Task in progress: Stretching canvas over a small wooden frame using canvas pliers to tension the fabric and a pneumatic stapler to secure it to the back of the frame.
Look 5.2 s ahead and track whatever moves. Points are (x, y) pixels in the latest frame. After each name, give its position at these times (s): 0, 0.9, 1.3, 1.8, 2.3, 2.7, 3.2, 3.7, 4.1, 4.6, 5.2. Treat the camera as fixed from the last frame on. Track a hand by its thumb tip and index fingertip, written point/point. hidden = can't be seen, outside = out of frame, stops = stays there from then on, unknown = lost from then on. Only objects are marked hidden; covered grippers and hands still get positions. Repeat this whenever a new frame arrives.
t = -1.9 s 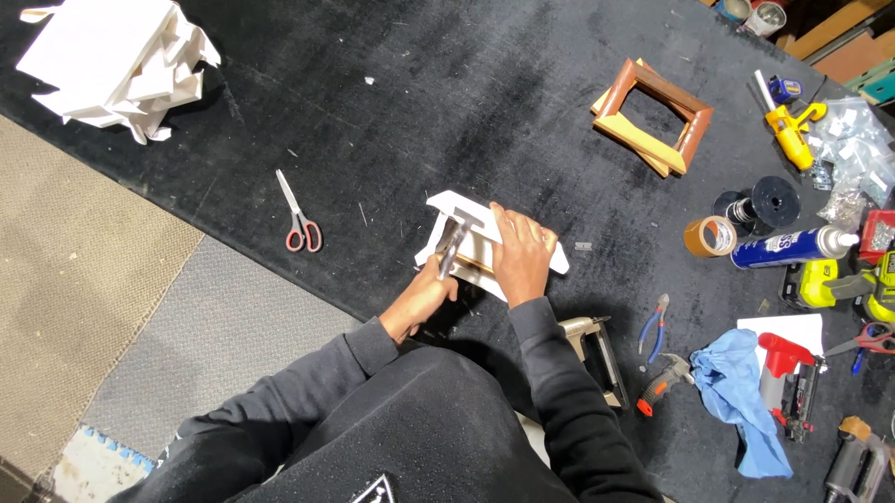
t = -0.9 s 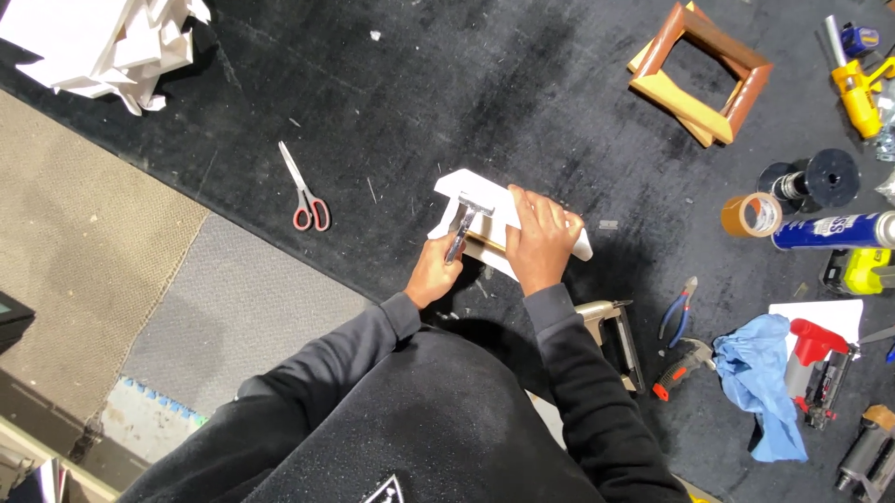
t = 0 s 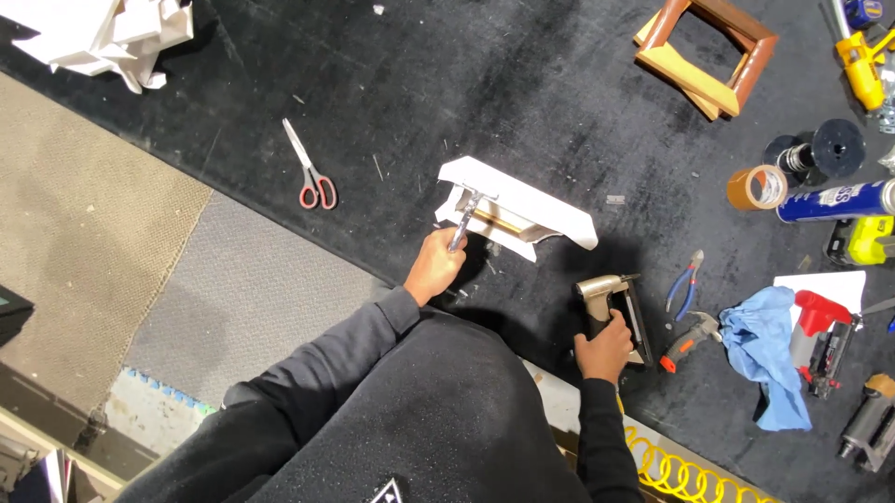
small wooden frame with white canvas: (512, 212) (508, 214) (493, 204) (469, 197) (509, 214) (512, 212) (507, 209) (509, 202) (544, 192) (532, 223) (517, 236)
metal canvas pliers: (464, 218) (461, 227) (461, 227) (462, 226) (462, 226) (465, 213) (459, 213) (455, 227) (416, 203) (508, 159) (477, 163)
metallic pneumatic stapler with yellow hose: (613, 310) (499, 272) (489, 245) (489, 237) (512, 272) (607, 306) (616, 299) (628, 309) stops
left hand: (457, 250)/(457, 253) (459, 262)/(458, 266) (468, 269)/(461, 257) (456, 265)/(458, 269) (453, 259)/(457, 259) (455, 247)/(454, 251) (452, 246)/(455, 246) (444, 274)/(448, 262) (426, 255)/(434, 240) (506, 206)/(494, 181) (475, 201)/(472, 187)
right hand: (581, 337)/(614, 312) (497, 327)/(502, 276) (492, 286)/(503, 260) (491, 281)/(504, 255) (531, 322)/(523, 285) (590, 328)/(608, 294) (591, 302)/(618, 283) (517, 229)/(534, 233) (567, 203)/(559, 177) (443, 204)/(450, 208) (574, 252)/(617, 250)

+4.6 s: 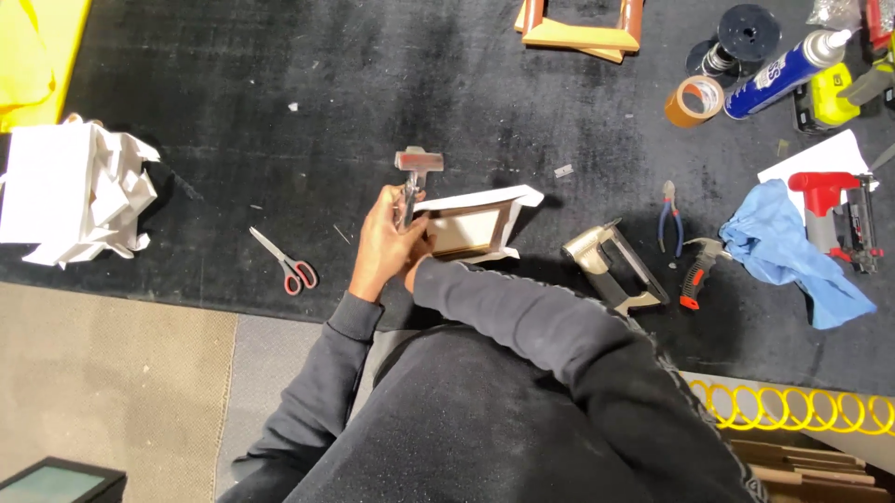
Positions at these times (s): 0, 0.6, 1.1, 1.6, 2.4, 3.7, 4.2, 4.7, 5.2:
small wooden frame with white canvas: (473, 225) (460, 243) (462, 256) (473, 263) (447, 198) (453, 178) (451, 176) (451, 172) (450, 165)
metal canvas pliers: (414, 182) (396, 195) (405, 233) (428, 272) (363, 151) (453, 203) (454, 199) stops
left hand: (432, 221)/(411, 205) (411, 228)/(401, 217) (416, 249)/(408, 240) (436, 273)/(418, 268) (395, 202)/(382, 187) (470, 259)/(466, 232) (467, 236)/(469, 228) (464, 235)/(468, 235) (463, 230)/(463, 228)
right hand: (394, 242)/(401, 242) (520, 234)/(555, 217) (521, 245)/(514, 237) (533, 247)/(518, 246) (494, 184)/(475, 171) (491, 168)/(490, 170) (486, 172)/(493, 177) (493, 162)/(490, 163) (492, 149)/(482, 142)

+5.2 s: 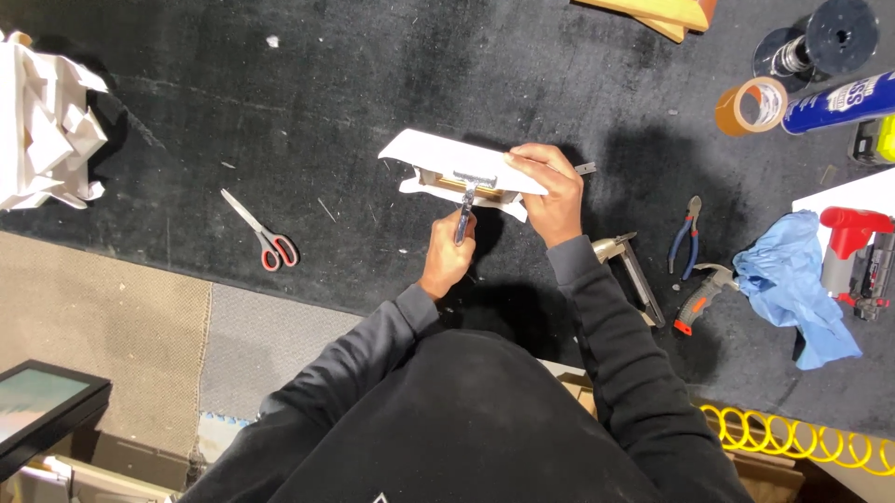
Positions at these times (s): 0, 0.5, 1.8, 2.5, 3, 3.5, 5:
small wooden frame with white canvas: (461, 169) (465, 172) (466, 172) (469, 187) (471, 187) (460, 199) (470, 181)
metal canvas pliers: (468, 201) (469, 201) (471, 203) (463, 221) (465, 220) hidden (462, 192)
metallic pneumatic stapler with yellow hose: (626, 275) (626, 275) (626, 275) (626, 275) (601, 276) (470, 273) (608, 293)
left hand: (466, 239)/(467, 237) (467, 238)/(468, 235) (468, 237)/(469, 234) (454, 257)/(456, 258) (456, 256)/(460, 255) (465, 269)/(479, 257) (461, 239)/(464, 237)
right hand: (514, 166)/(505, 158) (514, 172)/(506, 162) (512, 172)/(505, 161) (560, 250)/(591, 214) (578, 310)/(604, 277) (466, 316)/(473, 269) (517, 225)/(565, 178)

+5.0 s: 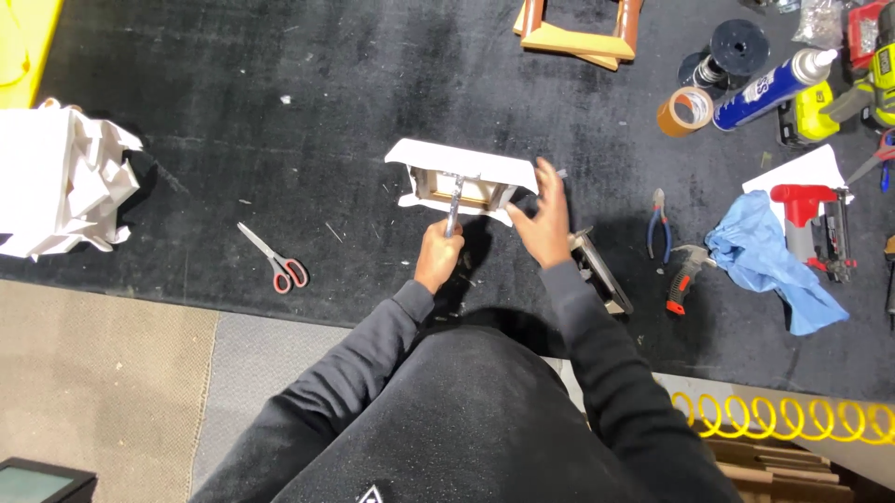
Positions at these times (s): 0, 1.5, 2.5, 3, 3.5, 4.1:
small wooden frame with white canvas: (461, 180) (455, 214) (457, 203) (458, 207) (454, 213) (457, 217)
metal canvas pliers: (456, 198) (469, 227) (494, 225) (494, 233) (495, 240) (497, 248)
metallic pneumatic stapler with yellow hose: (596, 270) (596, 270) (596, 270) (596, 270) (579, 267) (559, 288)
left hand: (459, 240)/(461, 239) (472, 283)/(476, 266) (493, 262)/(495, 260) (492, 266)/(493, 264) (489, 280)/(491, 281) (490, 290)/(493, 290)
right hand: (506, 208)/(541, 160) (515, 204)/(518, 174) (523, 201)/(527, 174) (524, 209)/(529, 182) (568, 304)/(587, 265) (544, 325)/(557, 299)

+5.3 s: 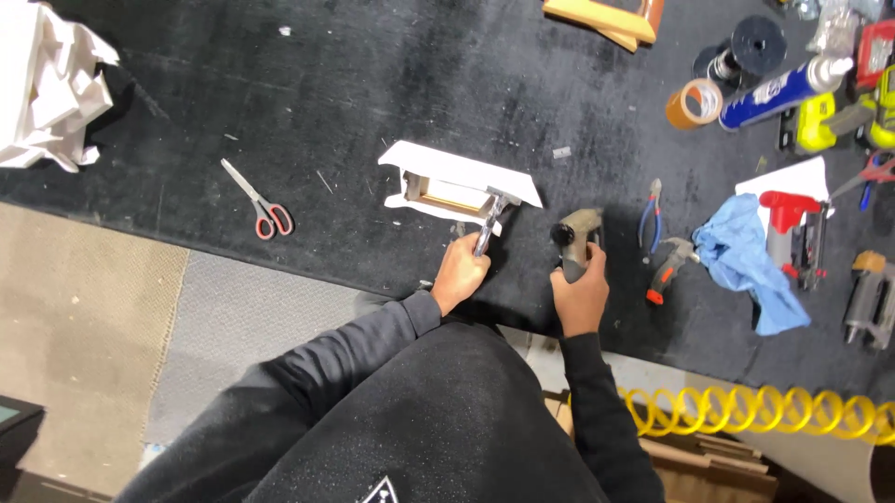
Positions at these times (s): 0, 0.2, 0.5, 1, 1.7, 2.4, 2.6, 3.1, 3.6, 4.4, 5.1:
small wooden frame with white canvas: (457, 183) (456, 183) (459, 181) (453, 177) (447, 180) (447, 178) (451, 177) (450, 175) (452, 178) (459, 196) (439, 200)
metal canvas pliers: (492, 218) (492, 220) (490, 218) (419, 172) (434, 177) (420, 174) (424, 175) (428, 178) (423, 183) (416, 211) hidden
metallic pneumatic stapler with yellow hose: (578, 242) (583, 258) (567, 248) (567, 248) (567, 248) (567, 248) (567, 248) (567, 248) (567, 248) (564, 271) (417, 242)
left hand: (480, 258)/(481, 259) (481, 260)/(482, 258) (480, 262)/(478, 257) (422, 231)/(426, 213) (435, 235)/(430, 216) (418, 219)/(421, 216) (420, 219)/(423, 216) (423, 219)/(425, 214) (419, 223)/(423, 219) (414, 247)/(415, 246) (415, 263)/(412, 233)
right hand: (558, 272)/(587, 245) (562, 267)/(593, 244) (559, 209)/(561, 156) (493, 179)/(485, 146) (483, 163)/(485, 144) (482, 162)/(484, 145) (481, 161)/(485, 144) (482, 156)/(488, 141) (482, 189)/(509, 142) (550, 295)/(562, 280) (425, 280)/(437, 238)

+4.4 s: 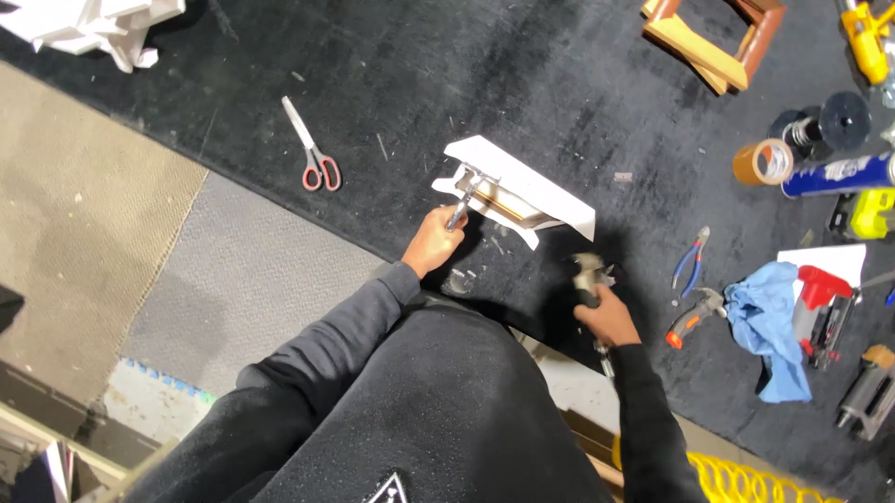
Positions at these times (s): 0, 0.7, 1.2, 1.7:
small wooden frame with white canvas: (515, 193) (501, 193) (486, 188) (490, 225)
metal canvas pliers: (467, 197) hidden hidden (442, 238)
metallic pneumatic stapler with yellow hose: (593, 291) (483, 233) (487, 227) (585, 292)
left hand: (456, 232)/(458, 232) (461, 251)/(463, 219) (458, 255)/(458, 244) (427, 273)/(423, 270)
right hand: (573, 311)/(587, 299) (477, 272)/(496, 232) (484, 262)/(509, 244) (599, 346)/(584, 287)

